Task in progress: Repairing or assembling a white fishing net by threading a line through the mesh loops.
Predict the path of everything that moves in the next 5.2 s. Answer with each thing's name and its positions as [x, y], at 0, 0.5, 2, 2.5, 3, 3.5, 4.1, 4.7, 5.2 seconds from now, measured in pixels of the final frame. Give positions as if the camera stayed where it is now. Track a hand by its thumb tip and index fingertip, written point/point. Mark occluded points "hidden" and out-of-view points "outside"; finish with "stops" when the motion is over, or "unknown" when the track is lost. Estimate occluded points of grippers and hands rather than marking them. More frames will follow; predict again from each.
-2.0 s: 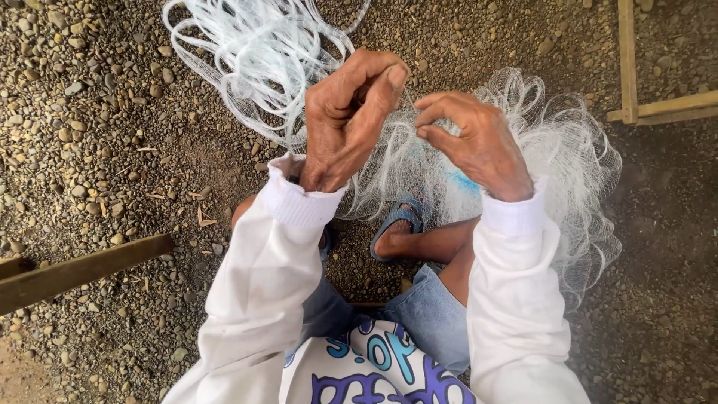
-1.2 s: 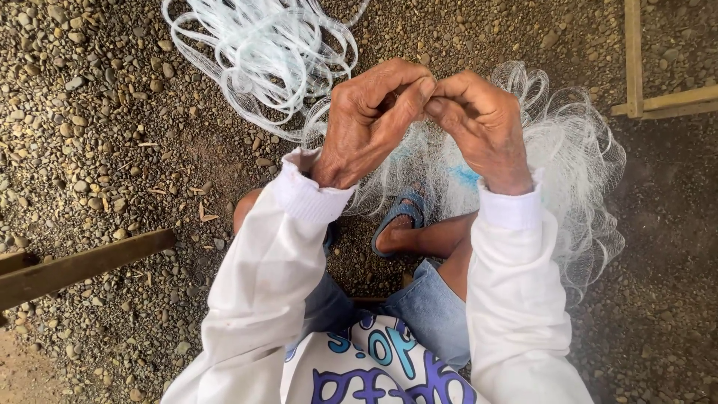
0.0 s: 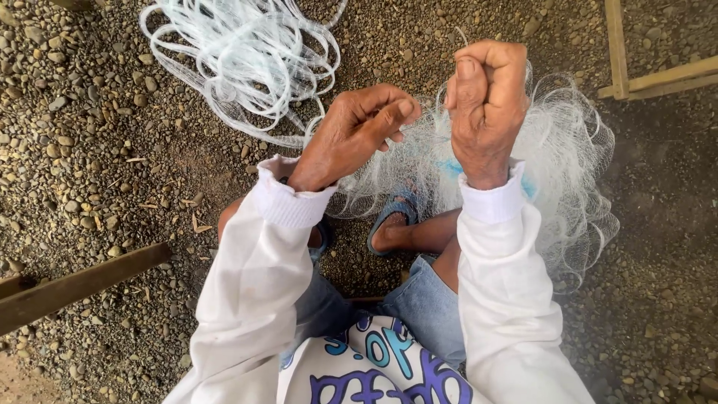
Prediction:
white mesh fishing net: [494, 162] [494, 161] [482, 159] [477, 159] [474, 158] [467, 158] [475, 158] [480, 158] [482, 158]
thin clear threading line: [463, 38] [485, 35] [510, 21] [504, 27] [507, 30] [485, 40] [442, 76] [406, 99] [412, 65]
left hand: [407, 107]/[415, 122] [418, 127]/[414, 138] [401, 88]/[398, 96] [391, 83]/[388, 92] [389, 81]/[385, 89] [388, 80]/[388, 89] [391, 85]/[398, 91] [394, 86]/[395, 95] [406, 89]/[411, 90]
right hand: [470, 63]/[461, 60] [490, 60]/[482, 54] [499, 50]/[492, 48] [480, 66]/[479, 56] [482, 66]/[482, 59] [466, 72]/[460, 68] [446, 94]/[441, 97] [429, 111]/[422, 113] [423, 84]/[428, 89]

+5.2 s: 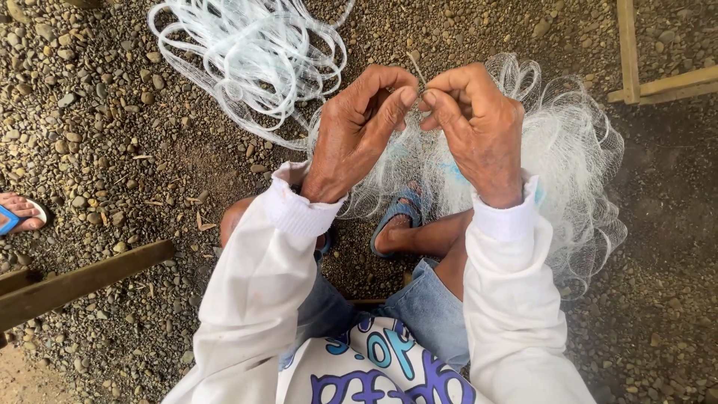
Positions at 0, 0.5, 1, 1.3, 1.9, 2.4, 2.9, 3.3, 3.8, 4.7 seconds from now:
white mesh fishing net: [488, 166] [472, 166] [482, 170] [472, 168] [481, 168] [474, 170] [480, 168] [478, 167] [486, 167] [490, 166]
thin clear threading line: [418, 71] [423, 97] [424, 84] [425, 78] [460, 50] [459, 53] [455, 58] [450, 58] [452, 55] [454, 62]
left hand: [412, 95]/[417, 96] [407, 96]/[416, 96] [414, 105]/[424, 96] [395, 86]/[413, 77] [418, 115]/[423, 118] [415, 109]/[417, 114] [424, 114]/[427, 123] [408, 97]/[414, 104] [402, 93]/[410, 102] [414, 96]/[417, 108]
right hand: [429, 90]/[435, 94] [474, 84]/[464, 93] [414, 117]/[409, 105] [429, 97]/[427, 94] [453, 73]/[451, 75] [457, 76]/[454, 80] [453, 84]/[449, 84] [450, 83]/[449, 83] [453, 84]/[448, 82] [451, 84]/[450, 68]

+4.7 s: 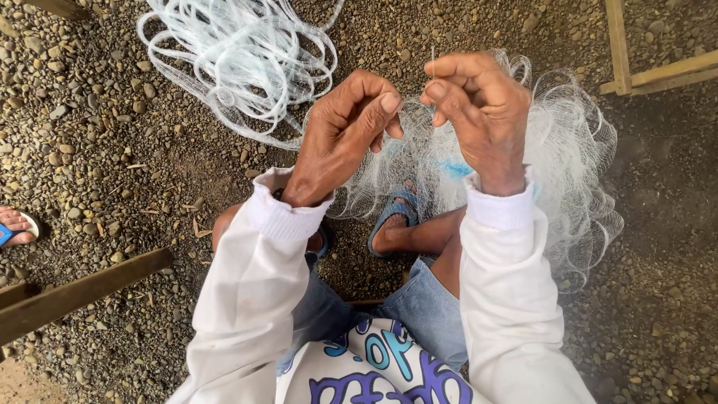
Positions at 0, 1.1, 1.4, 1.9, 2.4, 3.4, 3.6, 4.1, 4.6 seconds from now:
white mesh fishing net: [473, 165] [462, 165] [460, 166] [462, 166] [447, 166] [449, 169] [448, 168] [460, 166] [464, 169]
thin clear threading line: [433, 63] [406, 89] [410, 103] [396, 101] [382, 98] [390, 97] [392, 96] [435, 67] [464, 56]
left hand: [393, 99]/[397, 110] [395, 104]/[404, 90] [398, 108]/[410, 94] [384, 99]/[396, 93] [367, 93]/[371, 81] [377, 96]/[383, 87] [380, 93]/[386, 88] [387, 117]/[389, 128] [399, 111]/[396, 119]
right hand: [431, 84]/[430, 68] [413, 108]/[410, 99] [410, 110]/[409, 106] [396, 120]/[384, 113] [400, 133]/[393, 111] [405, 111]/[392, 110] [403, 107]/[391, 105] [442, 79]/[433, 78] [457, 83]/[441, 85]

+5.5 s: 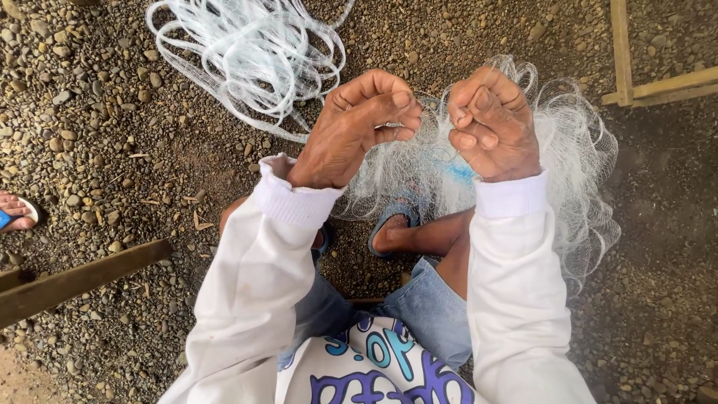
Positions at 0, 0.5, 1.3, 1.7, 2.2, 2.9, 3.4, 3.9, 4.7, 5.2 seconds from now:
white mesh fishing net: [471, 166] [477, 164] [486, 163] [487, 162] [479, 163] [477, 164] [484, 163] [476, 164] [483, 163] [486, 163]
thin clear threading line: [487, 72] [479, 48] [520, 43] [486, 65] [461, 62] [414, 94] [411, 69] [414, 87] [412, 86] [410, 78]
left hand: [408, 95]/[405, 101] [406, 96]/[408, 104] [400, 86]/[399, 96] [409, 91]/[408, 98] [399, 91]/[399, 99] [388, 85]/[389, 99] [415, 97]/[418, 97] [388, 75]/[393, 81] [393, 79]/[397, 83] [411, 90]/[414, 70]
right hand: [475, 98]/[464, 99] [465, 82]/[452, 88] [496, 71]/[482, 68] [462, 92]/[453, 83] [453, 90]/[471, 74] [436, 88]/[434, 97] [425, 78]/[428, 84] [441, 91]/[437, 95] [435, 86]/[432, 93] [425, 85]/[426, 86]

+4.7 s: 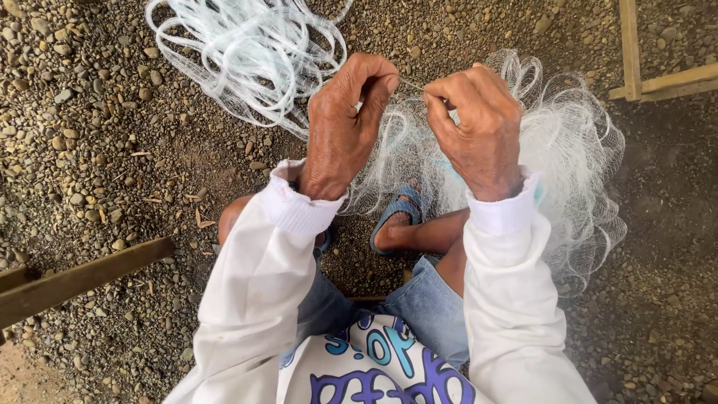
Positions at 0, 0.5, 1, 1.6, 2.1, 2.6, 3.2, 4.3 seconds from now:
thin clear threading line: [412, 84] [409, 77] [423, 105] [420, 91] [423, 104] [427, 99] [431, 92] [448, 74]
left hand: [392, 78]/[395, 81] [409, 89]/[413, 68] [413, 100]/[424, 90] [386, 83]/[396, 81] [416, 105]/[424, 98] [418, 102]/[426, 97] [394, 101]/[412, 108] [424, 112]/[426, 126]
right hand: [436, 84]/[433, 92] [425, 83]/[426, 84] [418, 123]/[408, 95] [451, 110]/[444, 108] [426, 114]/[410, 90] [419, 117]/[417, 113] [441, 108]/[438, 107] [455, 100]/[452, 99]

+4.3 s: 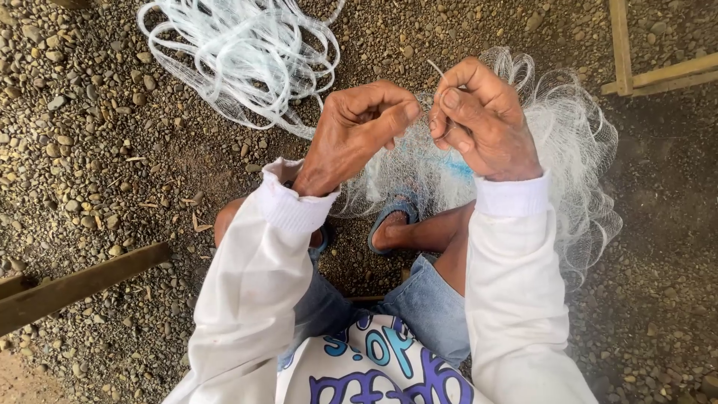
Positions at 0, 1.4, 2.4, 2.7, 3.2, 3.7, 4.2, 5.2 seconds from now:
thin clear threading line: [438, 71] [444, 60] [453, 51] [459, 49] [463, 46] [437, 67] [414, 99] [425, 92]
left hand: [414, 109]/[417, 123] [396, 83]/[398, 92] [402, 91]/[406, 104] [402, 91]/[408, 100] [405, 92]/[413, 93] [404, 92]/[411, 94] [398, 91]/[403, 92] [405, 93]/[407, 101]
right hand: [445, 96]/[441, 96] [443, 84]/[435, 82] [457, 75]/[452, 69] [463, 76]/[457, 69] [465, 76]/[459, 68] [443, 86]/[440, 84] [423, 113]/[422, 111] [445, 87]/[441, 83]

